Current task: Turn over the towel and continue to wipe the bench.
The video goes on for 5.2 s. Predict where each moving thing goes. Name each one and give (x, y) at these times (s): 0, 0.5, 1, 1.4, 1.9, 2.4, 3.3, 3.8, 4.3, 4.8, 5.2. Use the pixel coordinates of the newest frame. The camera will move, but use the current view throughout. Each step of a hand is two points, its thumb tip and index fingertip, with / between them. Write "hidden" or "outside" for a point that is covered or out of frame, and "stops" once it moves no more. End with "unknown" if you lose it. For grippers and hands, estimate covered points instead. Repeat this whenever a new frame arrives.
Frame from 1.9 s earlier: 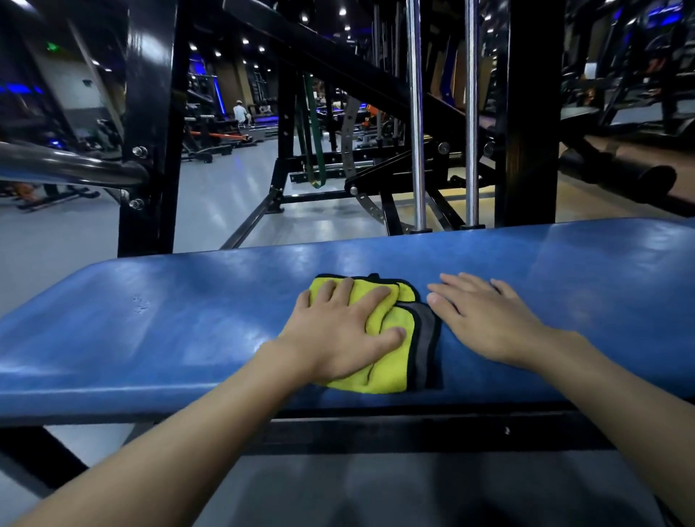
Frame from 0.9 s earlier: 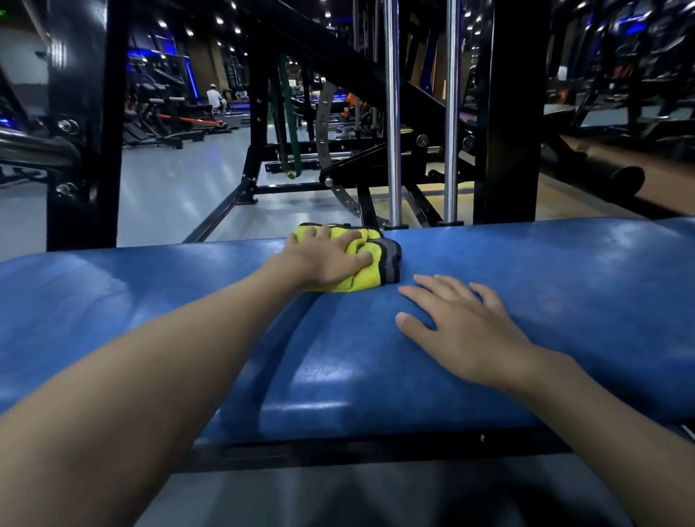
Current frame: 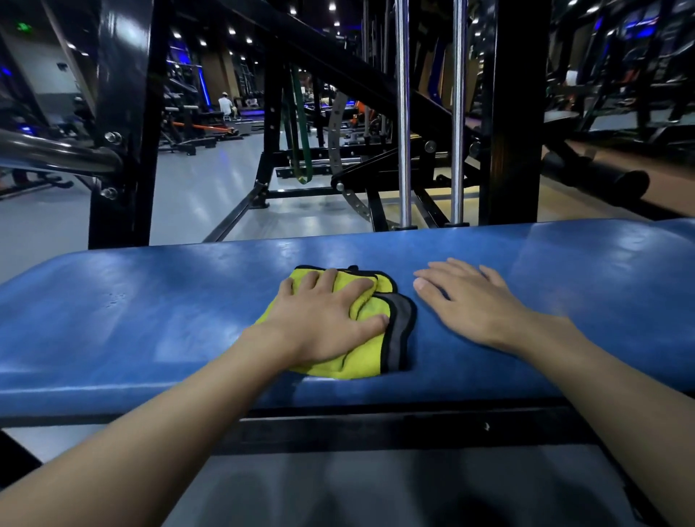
yellow and gray towel: (342, 322) (355, 250) (348, 262) (331, 331) (326, 321) (339, 254) (301, 334) (313, 303) (334, 250) (320, 281) (283, 352)
left hand: (386, 314)/(372, 279) (383, 239)/(367, 225) (376, 255)/(366, 238) (369, 326)/(362, 291) (365, 315)/(348, 277) (365, 246)/(351, 226) (333, 334)/(332, 287) (343, 299)/(340, 267) (358, 241)/(345, 224) (344, 278)/(338, 250) (317, 347)/(316, 297)
right hand: (418, 279)/(414, 290) (413, 295)/(411, 272) (417, 284)/(409, 273) (424, 281)/(412, 276) (403, 286)/(394, 275) (407, 283)/(398, 272) (382, 286)/(388, 277) (381, 291)/(386, 278) (381, 290)/(385, 278) (384, 291)/(385, 281) (386, 292)/(395, 319)

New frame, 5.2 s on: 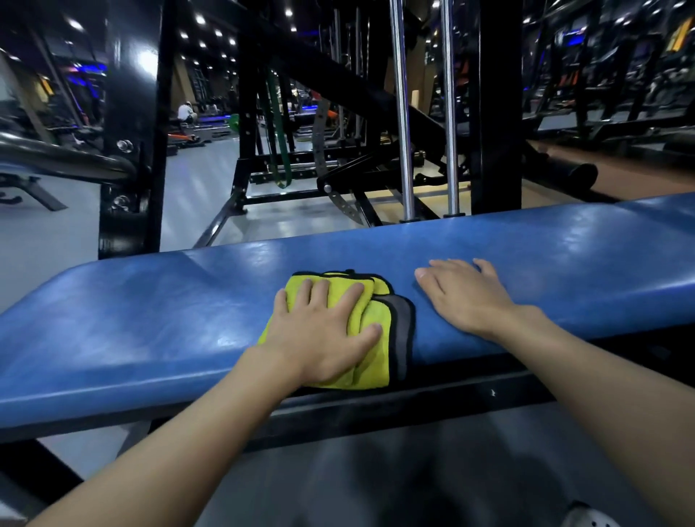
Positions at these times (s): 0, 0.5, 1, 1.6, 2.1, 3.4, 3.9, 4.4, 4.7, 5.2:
yellow and gray towel: (342, 329) (341, 294) (342, 244) (328, 308) (323, 312) (305, 332) (313, 303) (324, 251) (322, 255) (304, 316)
left hand: (377, 319)/(362, 280) (371, 284)/(358, 257) (364, 233)/(349, 221) (359, 302)/(348, 272) (362, 304)/(346, 272) (341, 327)/(338, 288) (342, 293)/(333, 267) (347, 241)/(333, 226) (343, 249)/(334, 232) (332, 308)/(330, 277)
right hand: (424, 271)/(427, 296) (402, 279)/(399, 262) (403, 280)/(400, 261) (401, 280)/(402, 266) (388, 282)/(385, 265) (383, 277)/(381, 266) (384, 288)/(382, 269) (385, 288)/(383, 267) (385, 289)/(383, 268) (372, 266)/(367, 261)

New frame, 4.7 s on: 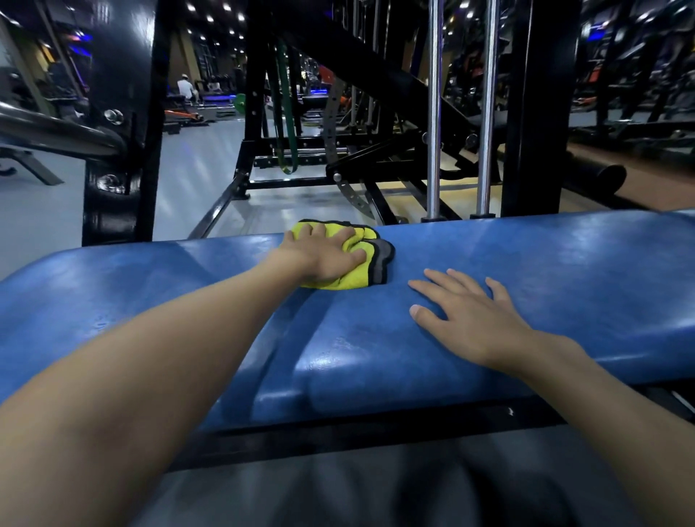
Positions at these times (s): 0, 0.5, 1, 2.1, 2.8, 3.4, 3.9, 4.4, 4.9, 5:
yellow and gray towel: (337, 255) (318, 333) (314, 321) (311, 288) (290, 311) (311, 243) (294, 302) (280, 351) (298, 267) (300, 255)
left hand: (362, 250)/(350, 229) (355, 329)/(349, 285) (350, 310)/(339, 276) (341, 279)/(332, 255) (333, 305)/(324, 270) (341, 234)/(330, 218) (335, 302)/(329, 268) (327, 341)/(317, 291) (332, 261)/(320, 234) (332, 246)/(317, 224)
right hand: (414, 304)/(409, 276) (402, 277)/(391, 268) (391, 296)/(387, 274) (392, 296)/(387, 274) (376, 274)/(373, 266) (377, 281)/(375, 266) (380, 282)/(379, 276) (359, 291)/(359, 272) (355, 299)/(360, 272) (356, 298)/(359, 272)

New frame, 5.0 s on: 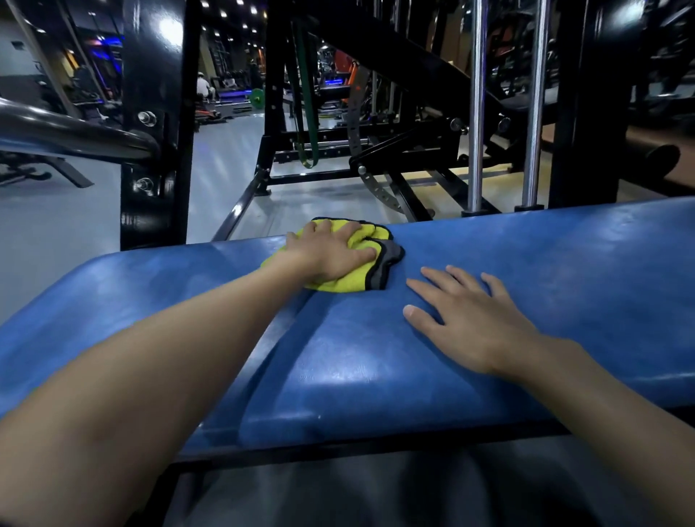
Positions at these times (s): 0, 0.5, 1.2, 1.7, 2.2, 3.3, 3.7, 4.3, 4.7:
yellow and gray towel: (339, 255) (331, 270) (310, 367) (314, 272) (315, 260) (288, 293) (306, 250) (271, 329) (253, 367)
left hand: (374, 246)/(355, 223) (367, 264)/(349, 236) (376, 365)/(355, 305) (355, 265)/(344, 241) (349, 254)/(342, 234) (327, 286)/(321, 255) (337, 239)/(326, 219) (310, 324)/(309, 282) (295, 359)/(290, 297)
right hand: (408, 304)/(406, 274) (408, 302)/(407, 274) (400, 293)/(396, 272) (402, 303)/(395, 274) (403, 300)/(401, 271) (364, 303)/(361, 276) (363, 303)/(360, 275) (362, 304)/(360, 279) (357, 299)/(359, 279)

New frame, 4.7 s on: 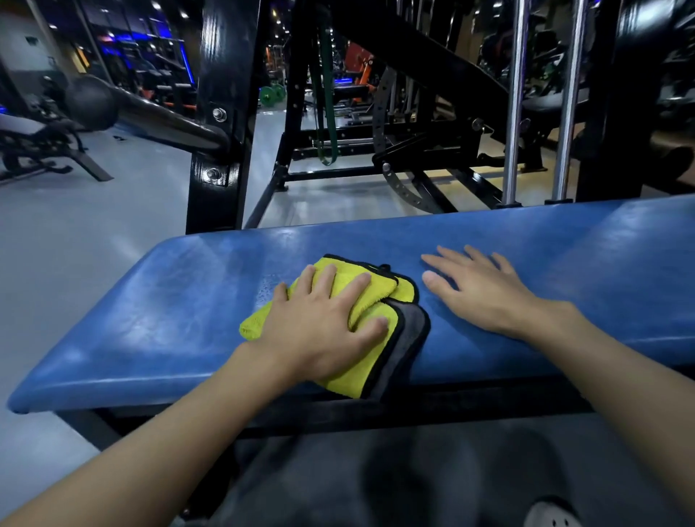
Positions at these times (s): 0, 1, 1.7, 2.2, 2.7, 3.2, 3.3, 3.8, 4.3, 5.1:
yellow and gray towel: (343, 325) (342, 265) (322, 321) (331, 245) (326, 259) (300, 342) (300, 343) (313, 256) (311, 248) (282, 333)
left hand: (386, 316)/(368, 270) (372, 261)/(361, 235) (360, 315)/(350, 268) (360, 239)/(348, 218) (354, 256)/(345, 230) (342, 342)/(332, 278) (347, 344)/(334, 280) (347, 250)/(335, 228) (343, 240)/(329, 222) (320, 318)/(309, 276)
right hand: (426, 272)/(420, 258) (424, 281)/(421, 257) (404, 287)/(398, 263) (404, 286)/(398, 263) (403, 285)/(398, 263) (393, 274)/(390, 257) (385, 273)/(381, 252) (383, 285)/(381, 263) (382, 283)/(379, 261) (365, 284)/(363, 262)

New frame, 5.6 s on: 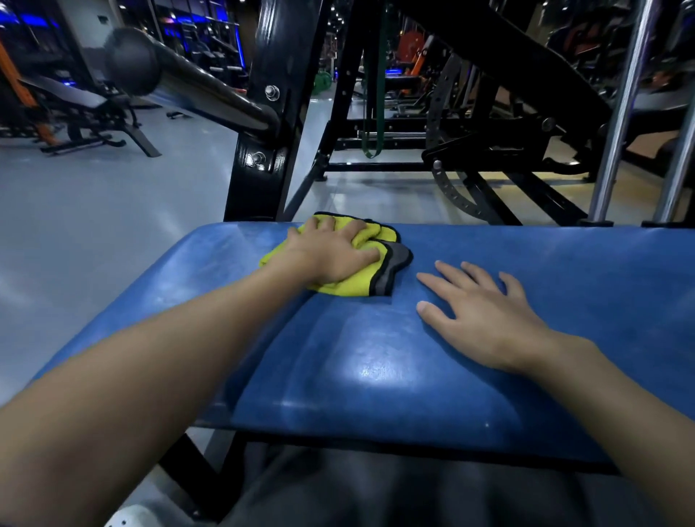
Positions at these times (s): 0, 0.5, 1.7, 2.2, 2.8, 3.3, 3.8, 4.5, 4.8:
yellow and gray towel: (342, 254) (337, 262) (313, 259) (318, 242) (273, 337) (280, 306) (313, 241) (220, 364) (252, 303)
left hand: (376, 248)/(361, 222) (371, 255)/(357, 229) (344, 254)/(333, 225) (346, 235)/(334, 212) (310, 337)/(307, 284) (310, 301)/(307, 261) (333, 229)/(319, 210) (247, 359)/(254, 293) (276, 295)/(275, 258)
right hand: (422, 299)/(419, 269) (422, 297)/(418, 269) (386, 302)/(378, 275) (386, 300)/(377, 274) (388, 301)/(381, 276) (365, 291)/(367, 269) (368, 291)/(368, 267) (336, 277)/(336, 265) (329, 284)/(328, 267)

